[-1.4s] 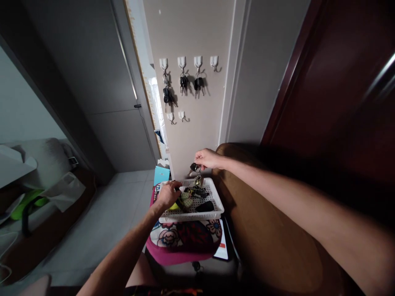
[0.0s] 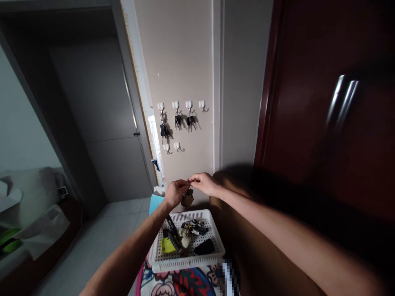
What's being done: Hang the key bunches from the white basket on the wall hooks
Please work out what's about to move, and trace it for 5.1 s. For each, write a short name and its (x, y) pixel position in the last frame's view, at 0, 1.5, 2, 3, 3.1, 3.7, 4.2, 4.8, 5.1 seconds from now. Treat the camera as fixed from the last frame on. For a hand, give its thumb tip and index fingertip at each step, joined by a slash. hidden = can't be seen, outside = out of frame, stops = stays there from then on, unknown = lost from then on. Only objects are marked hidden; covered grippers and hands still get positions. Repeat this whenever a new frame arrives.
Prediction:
key bunch with gold charm: (188, 195) (204, 126) stops
key bunch with large black fob: (204, 247) (204, 247) (204, 247) (204, 247) (204, 247) (203, 235) (195, 208) (200, 220) (207, 244)
key bunch with yellow tag and strap: (175, 242) (175, 242) (175, 242) (175, 241) (174, 240) (176, 242) (176, 241) (188, 245) (188, 245)
left hand: (190, 187)/(191, 188) (185, 181)/(187, 179) (172, 235)/(178, 229) (185, 217)/(188, 217) (180, 215)/(183, 217) (171, 232)/(176, 217) (173, 239)/(177, 226) (174, 234)/(176, 226) (173, 239)/(174, 236)
right hand: (191, 184)/(187, 181) (205, 136)/(202, 133) (197, 236)/(193, 229) (190, 203)/(186, 203) (190, 210)/(189, 213) (197, 235)/(194, 231) (189, 204)/(185, 201) (193, 214)/(189, 214) (200, 234)/(200, 238)

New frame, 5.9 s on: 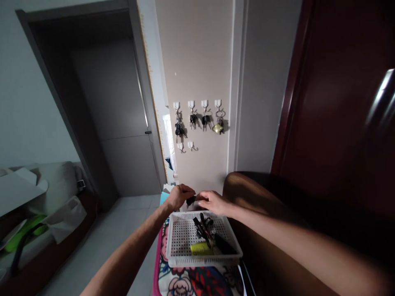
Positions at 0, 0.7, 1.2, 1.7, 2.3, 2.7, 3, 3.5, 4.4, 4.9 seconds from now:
small bunch of black keys: (191, 200) (184, 159) stops
key bunch with large black fob: (223, 245) (223, 245) (223, 245) (223, 245) (222, 236) (212, 218) (205, 199) (195, 161) stops
left hand: (194, 194)/(195, 197) (181, 154)/(181, 155) (180, 153)/(180, 154) (180, 169)/(180, 166) (205, 237)/(208, 228) (206, 204)/(207, 204) (204, 186)/(205, 188) (193, 152)/(194, 153) (202, 209)/(208, 207) (209, 240)/(213, 238)
right hand: (200, 204)/(195, 204) (201, 206)/(197, 207) (203, 212)/(196, 211) (208, 217)/(204, 216) (217, 236)/(217, 234) (209, 213)/(213, 215) (207, 194)/(206, 195) (207, 195)/(204, 193) (215, 212)/(211, 211) (221, 241)/(217, 232)

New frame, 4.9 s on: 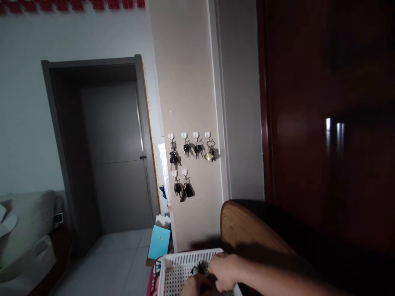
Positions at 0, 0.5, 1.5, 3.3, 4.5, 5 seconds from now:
key bunch with gold charm: (210, 152) (210, 152) (209, 142) (194, 150) hidden hidden
black key bunch with metal clasp: (173, 155) (173, 155) (166, 136) hidden hidden hidden
bunch of black-headed keys: (197, 150) (197, 150) (197, 150) (189, 138) hidden hidden
small bunch of black keys: (177, 188) (177, 188) (177, 188) (177, 188) (176, 187) (173, 179)
right hand: (221, 293)/(217, 280) (210, 231)/(205, 228) (209, 136)/(209, 135) (191, 138)/(191, 137) (185, 188)/(186, 189) (181, 181)/(180, 180)

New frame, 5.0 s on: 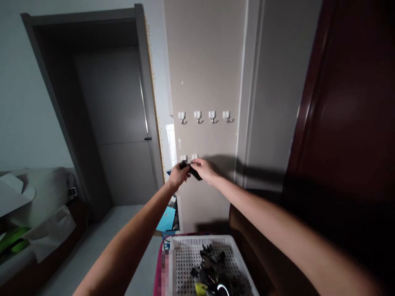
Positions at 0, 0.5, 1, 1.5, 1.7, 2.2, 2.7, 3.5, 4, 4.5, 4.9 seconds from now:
bunch of black and silver keys: hidden hidden hidden hidden hidden hidden hidden (201, 247) (204, 227) (203, 198) (184, 143)
small bunch of black keys: (183, 165) (183, 212) (183, 277) hidden hidden hidden hidden hidden hidden hidden hidden
key bunch with large black fob: (194, 172) (225, 262) stops
left hand: (189, 169)/(188, 169) (188, 262)/(193, 252) (180, 250)/(183, 243) (185, 267)/(193, 257) (185, 259)/(187, 249) (188, 264)/(192, 257) (195, 276)/(200, 255) (202, 260)/(204, 254) (198, 230)/(200, 230) (200, 205)/(200, 199) (178, 159)/(179, 155)
right hand: (192, 166)/(190, 165) (219, 244)/(215, 245) (221, 283)/(216, 277) (223, 283)/(220, 280) (223, 283)/(219, 279) outside/(204, 269) (215, 266)/(212, 267) (207, 251)/(205, 252) (207, 216)/(209, 219) (202, 188)/(203, 191) (185, 136)/(186, 138)

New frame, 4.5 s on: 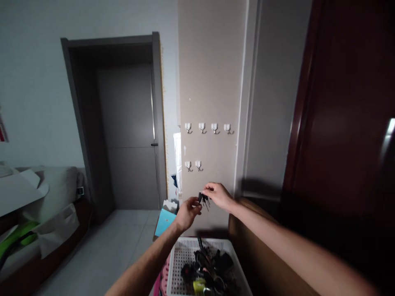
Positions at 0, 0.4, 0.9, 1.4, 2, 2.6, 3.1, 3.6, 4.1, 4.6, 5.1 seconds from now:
black key bunch with metal clasp: hidden hidden hidden hidden hidden (206, 247) (201, 234) (199, 228) (201, 227) (207, 204) (195, 169)
bunch of black and silver keys: (203, 199) (189, 150) (187, 137) (187, 140) stops
left hand: (201, 207)/(201, 202) (183, 164)/(183, 160) (187, 162)/(188, 159) (189, 199)/(190, 195) (198, 277)/(210, 271) (204, 261)/(205, 257) (195, 231)/(191, 226) (198, 216)/(197, 209) (206, 210)/(205, 203) (204, 200)/(204, 190) (195, 174)/(195, 167)
right hand: (202, 191)/(203, 194) (190, 144)/(191, 145) (189, 133)/(190, 133) (196, 173)/(194, 173) (216, 280)/(214, 284) (207, 235)/(206, 237) (207, 230)/(207, 231) (212, 221)/(204, 217) (206, 218)/(203, 220) (206, 195)/(205, 197) (195, 162)/(195, 166)

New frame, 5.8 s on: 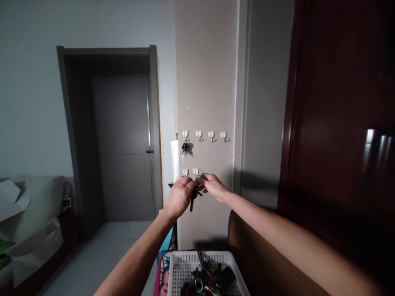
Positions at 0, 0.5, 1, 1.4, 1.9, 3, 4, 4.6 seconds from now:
black key bunch with metal clasp: (195, 189) (201, 161) (202, 156) stops
bunch of black-headed keys: hidden hidden hidden hidden hidden (203, 249) (203, 238) (204, 238)
left hand: (195, 188)/(199, 188) (190, 193)/(195, 188) (197, 186)/(199, 181) (192, 256)/(195, 248) (196, 285)/(199, 271) (198, 243)/(198, 242) (205, 242)/(205, 240) (212, 245)/(210, 232)
right hand: (196, 180)/(197, 182) (198, 151)/(197, 154) (201, 148)/(201, 151) (209, 236)/(206, 233) (219, 293)/(214, 284) (205, 242)/(206, 246) (205, 231)/(204, 235) (207, 231)/(208, 234)

